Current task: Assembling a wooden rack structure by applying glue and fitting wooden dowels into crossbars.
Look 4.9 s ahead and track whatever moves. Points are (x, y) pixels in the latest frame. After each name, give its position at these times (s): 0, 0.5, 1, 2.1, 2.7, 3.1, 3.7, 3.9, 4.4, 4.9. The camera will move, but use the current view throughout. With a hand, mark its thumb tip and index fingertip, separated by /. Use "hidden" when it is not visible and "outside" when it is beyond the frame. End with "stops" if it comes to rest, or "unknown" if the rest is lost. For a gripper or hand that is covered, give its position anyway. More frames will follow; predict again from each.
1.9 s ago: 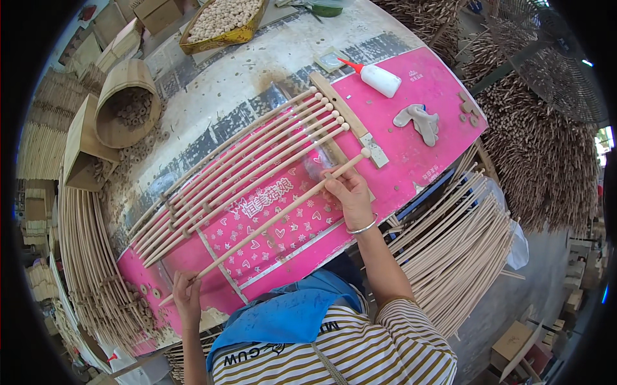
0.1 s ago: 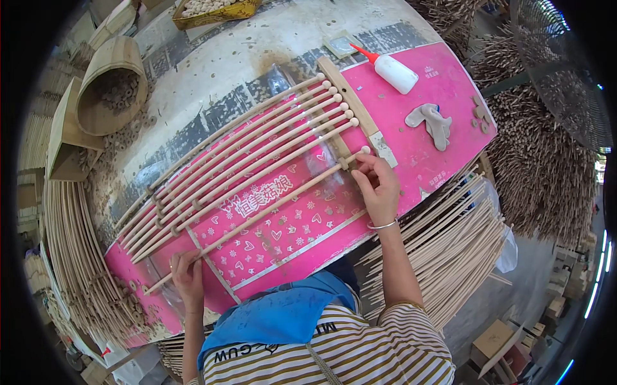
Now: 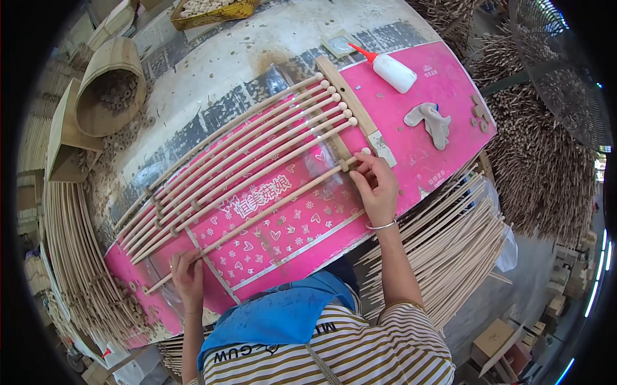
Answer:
ball-tipped wooden dowel: (238, 189) (238, 189) (238, 189) (233, 189) (241, 211) (235, 220) (243, 219) (242, 222) (243, 227) (248, 223)
left hand: (197, 262)/(197, 253) (199, 259)/(199, 252) (199, 258)/(200, 252) (185, 232)/(181, 221) (174, 262)/(168, 251) (218, 247)/(202, 218) (204, 264)/(203, 248) (201, 268)/(201, 252) (203, 265)/(204, 251) (205, 260)/(207, 247)
right hand: (354, 174)/(357, 157) (348, 171)/(345, 157) (347, 171)/(344, 158) (306, 200)/(305, 192) (256, 193)/(245, 203) (228, 220)/(219, 223) (267, 198)/(260, 181) (289, 183)/(282, 168) (303, 191)/(300, 171) (316, 183)/(312, 178)

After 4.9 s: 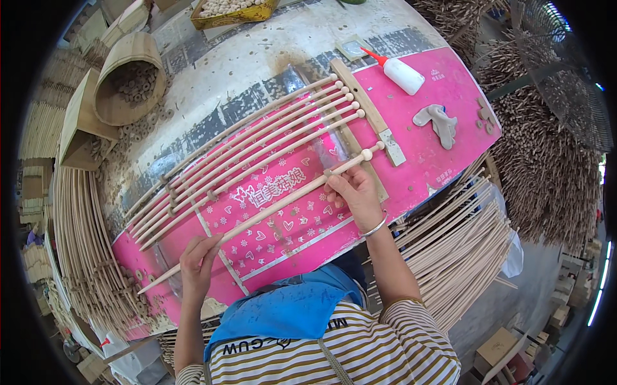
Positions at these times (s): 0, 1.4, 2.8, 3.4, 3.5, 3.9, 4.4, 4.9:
ball-tipped wooden dowel: (260, 216) (252, 195) stops
ball-tipped wooden dowel: (245, 175) (245, 175) (242, 206) (244, 207) (245, 207) (247, 205) (249, 205) (249, 197)
left hand: (216, 249)/(219, 236) (215, 206)/(216, 188) (190, 258)/(190, 248) (193, 255)/(191, 250) (194, 254)/(191, 250) (195, 251)/(192, 245) (197, 244)/(194, 239) (201, 230)/(198, 223)
right hand: (329, 176)/(325, 172) (378, 165)/(370, 165) (272, 176)/(269, 163) (297, 171)/(296, 161) (301, 171)/(298, 159) (315, 172)/(309, 154) (319, 168)/(319, 162) (341, 158)/(340, 164)

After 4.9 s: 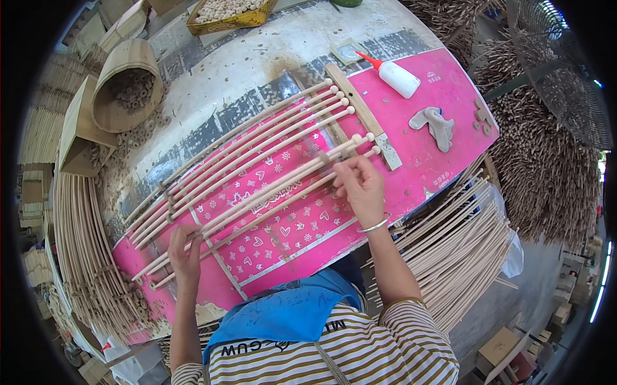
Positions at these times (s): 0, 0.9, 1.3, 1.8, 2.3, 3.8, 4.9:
ball-tipped wooden dowel: (248, 202) (246, 189) stops
ball-tipped wooden dowel: (237, 170) (225, 178) (213, 177) (206, 203) (224, 224) (257, 234) (271, 227)
left hand: (199, 236)/(197, 229) (200, 206)/(199, 195) (214, 188)/(211, 181) (185, 243)/(172, 232) (216, 246)/(200, 221) (225, 262)/(226, 252) (256, 239)/(257, 229)
right hand: (337, 164)/(336, 169) (353, 165)/(346, 164) (308, 169)/(307, 176) (267, 145)/(262, 155) (225, 209)/(219, 212) (326, 196)/(323, 187) (361, 185)/(365, 175)

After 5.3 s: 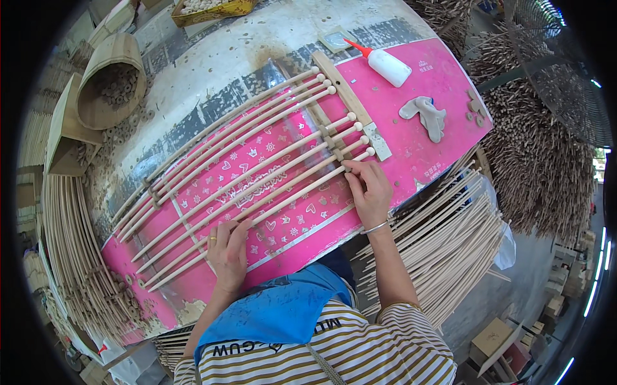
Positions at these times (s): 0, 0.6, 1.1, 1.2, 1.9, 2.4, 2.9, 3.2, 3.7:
ball-tipped wooden dowel: (219, 155) (219, 155) (219, 156) (222, 157) (231, 193) (229, 203) (224, 208) stops
left hand: (242, 235)/(246, 220) (222, 217)/(218, 201) (176, 193)/(174, 185) (169, 202)/(168, 194) (189, 237)/(184, 223) (196, 237)/(189, 214) (190, 243)/(190, 227) (192, 240)/(193, 224) (196, 233)/(197, 218)
right hand: (349, 175)/(349, 164) (357, 172)/(359, 166) (300, 181)/(298, 174) (272, 183)/(269, 170) (218, 194)/(213, 198) (241, 183)/(235, 172) (276, 160)/(272, 149) (283, 163)/(279, 148) (288, 163)/(288, 158)

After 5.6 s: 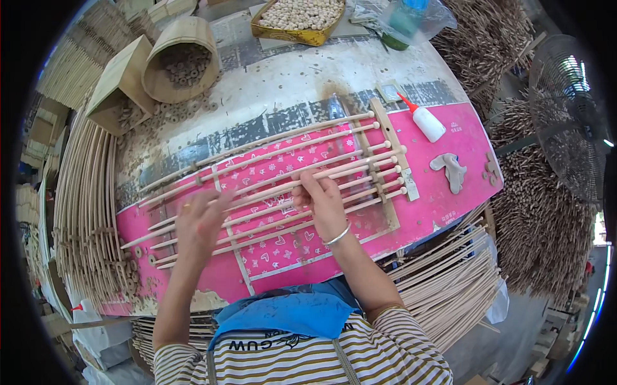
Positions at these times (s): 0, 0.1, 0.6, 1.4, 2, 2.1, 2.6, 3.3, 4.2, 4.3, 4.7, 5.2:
ball-tipped wooden dowel: (269, 193) (273, 190) (269, 203) (260, 214) (261, 215) (258, 214) (263, 176) (264, 183) stops
ball-tipped wooden dowel: (257, 159) (257, 159) (257, 159) (257, 159) (257, 159) (257, 159) (257, 159) (262, 157) (266, 185) (266, 189) (255, 201) (259, 208)
left hand: (219, 211)/(225, 190) (197, 226)/(193, 204) (224, 234)/(226, 212) (237, 233)/(244, 216) (240, 229)/(247, 213) (242, 227)/(250, 211) (262, 178)/(271, 166) (273, 165)/(282, 150) (197, 224)/(195, 201) (199, 228)/(200, 207) (243, 217)/(244, 184) (231, 226)/(236, 203)
right hand: (309, 174)/(296, 175) (316, 171)/(302, 175) (296, 188)/(285, 193) (320, 186)/(316, 176) (331, 190)/(328, 175) (335, 186)/(331, 183) (375, 169)/(369, 171) (377, 178)/(370, 175) (309, 165)/(294, 169) (304, 168)/(290, 173) (278, 184)/(264, 186) (250, 220)/(244, 200)

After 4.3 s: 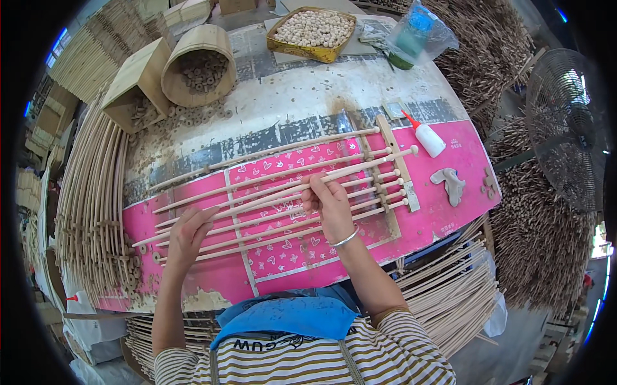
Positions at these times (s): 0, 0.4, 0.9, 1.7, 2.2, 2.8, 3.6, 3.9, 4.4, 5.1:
ball-tipped wooden dowel: (277, 195) (266, 205) (269, 212) (260, 216) (262, 211) (268, 175) (270, 168) stops
ball-tipped wooden dowel: (261, 156) (261, 156) (261, 156) (261, 156) (261, 156) (261, 156) (267, 157) (260, 155) (274, 186) (269, 207)
left hand: (210, 227)/(213, 206) (256, 218)/(259, 186) (243, 226)/(250, 204) (221, 235)/(227, 223) (224, 229)/(230, 216) (250, 181)/(258, 171) (256, 161)/(264, 149) (245, 159)/(253, 151) (193, 220)/(193, 195) (246, 222)/(247, 192)
right hand: (315, 176)/(302, 180) (291, 189)/(277, 190) (262, 221)/(257, 202) (331, 187)/(329, 178) (341, 188)/(338, 181) (367, 179)/(361, 184) (369, 186)/(361, 187) (347, 186)/(339, 188) (319, 169)/(305, 173) (269, 214)/(265, 200)

